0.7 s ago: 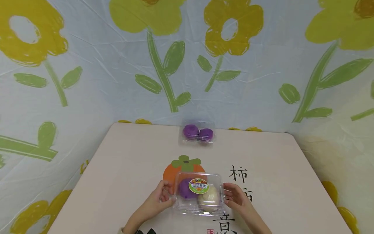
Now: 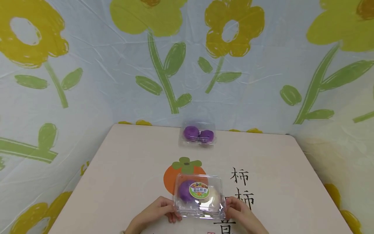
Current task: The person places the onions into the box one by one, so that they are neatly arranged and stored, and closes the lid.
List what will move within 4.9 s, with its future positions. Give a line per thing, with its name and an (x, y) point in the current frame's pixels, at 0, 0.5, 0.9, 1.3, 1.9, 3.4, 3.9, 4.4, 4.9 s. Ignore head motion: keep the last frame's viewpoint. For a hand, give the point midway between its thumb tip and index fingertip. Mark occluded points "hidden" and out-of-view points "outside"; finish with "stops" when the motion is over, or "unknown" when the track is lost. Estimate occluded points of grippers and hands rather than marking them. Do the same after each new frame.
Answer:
left hand: (178, 215) (181, 216) (181, 215) (180, 215) (179, 216) (174, 213) (174, 216) (171, 204) (178, 197)
right hand: (225, 210) (220, 218) (219, 219) (219, 219) (220, 219) (226, 210) (224, 192) (221, 192) (217, 198)

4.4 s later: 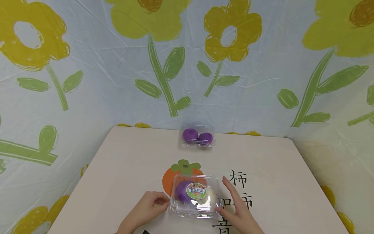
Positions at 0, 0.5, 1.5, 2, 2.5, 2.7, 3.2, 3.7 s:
clear plastic box with round label holding a purple and a white onion: (196, 196) (196, 196) (197, 192) (197, 184) (198, 176) (198, 172) (199, 163) (198, 163)
left hand: (170, 206) (178, 198) (179, 193) (180, 185) (181, 177) (181, 172) (181, 165) (181, 164)
right hand: (220, 194) (215, 200) (216, 197) (215, 188) (216, 179) (216, 175) (215, 168) (215, 167)

